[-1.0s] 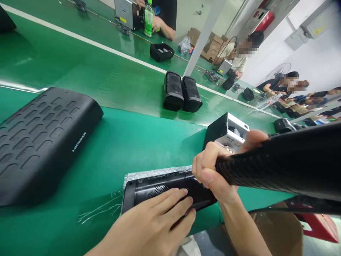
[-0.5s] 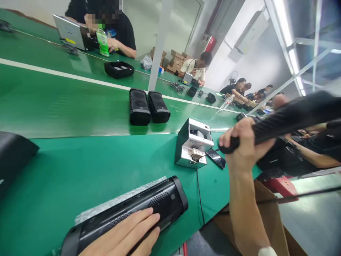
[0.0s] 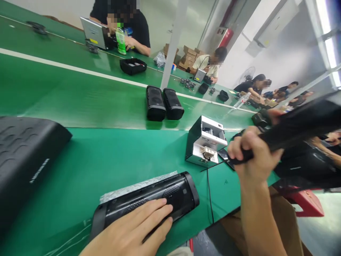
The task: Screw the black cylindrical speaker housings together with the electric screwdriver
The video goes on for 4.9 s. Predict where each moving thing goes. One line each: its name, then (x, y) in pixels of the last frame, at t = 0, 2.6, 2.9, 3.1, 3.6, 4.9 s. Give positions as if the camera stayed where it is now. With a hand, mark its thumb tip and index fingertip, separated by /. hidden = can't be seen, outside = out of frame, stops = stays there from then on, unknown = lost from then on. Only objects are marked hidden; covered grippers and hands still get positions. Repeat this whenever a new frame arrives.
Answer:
black electric screwdriver: (296, 127) (285, 109) (314, 116) hidden hidden hidden
right hand: (242, 132)/(256, 137) (232, 121)/(249, 111) (236, 133)/(253, 121) (220, 114)/(264, 90) unknown

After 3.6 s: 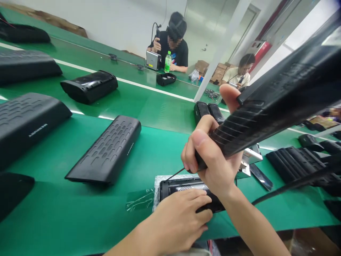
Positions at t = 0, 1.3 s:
black electric screwdriver: (282, 96) outside
left hand: (212, 228)/(208, 218) (180, 208)/(200, 183)
right hand: (188, 133)/(223, 87) (250, 129)/(236, 146)

